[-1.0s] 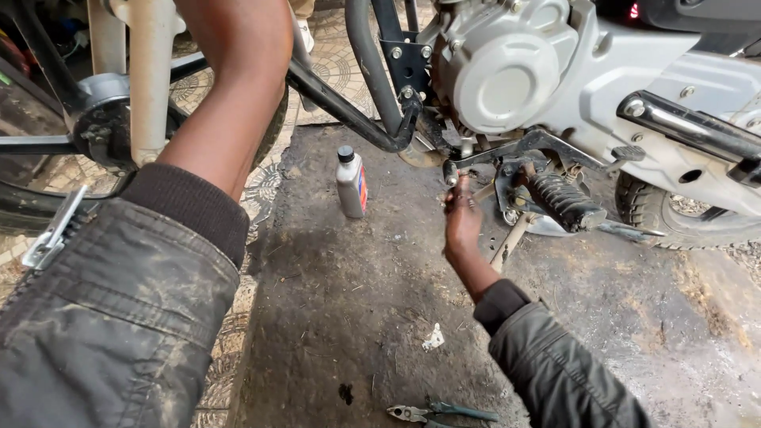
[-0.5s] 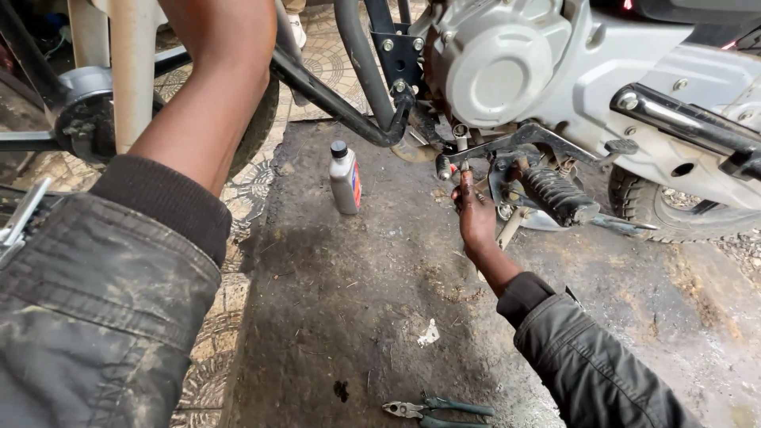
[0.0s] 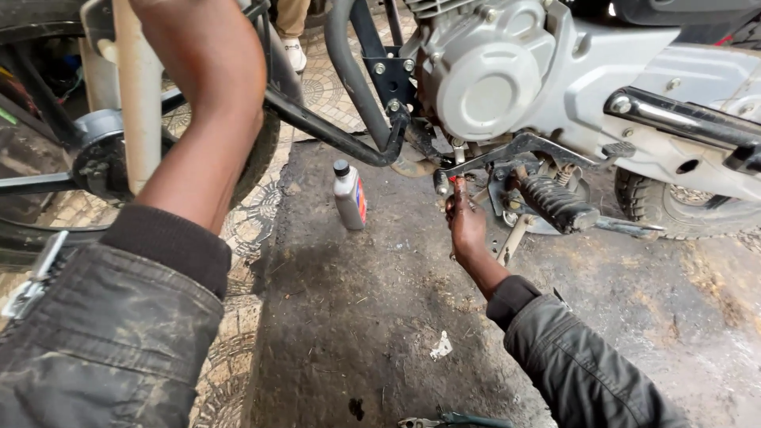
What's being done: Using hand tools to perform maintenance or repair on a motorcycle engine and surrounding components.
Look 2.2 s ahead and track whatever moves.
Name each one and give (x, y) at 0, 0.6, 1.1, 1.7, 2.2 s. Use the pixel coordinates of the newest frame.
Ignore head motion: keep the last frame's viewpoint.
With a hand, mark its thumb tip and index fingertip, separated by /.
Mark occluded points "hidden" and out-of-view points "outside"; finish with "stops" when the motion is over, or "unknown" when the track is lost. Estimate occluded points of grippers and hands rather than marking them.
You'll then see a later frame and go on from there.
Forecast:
metal socket wrench: (459, 184) (449, 198) (452, 198) (446, 192) (450, 185)
left hand: outside outside (150, 39)/(150, 34) (191, 105)/(194, 103) (191, 30)/(196, 29)
right hand: (461, 182)/(447, 214) (435, 226)/(439, 236) (431, 226)/(431, 235) (433, 228)/(431, 234) (445, 208)/(431, 227)

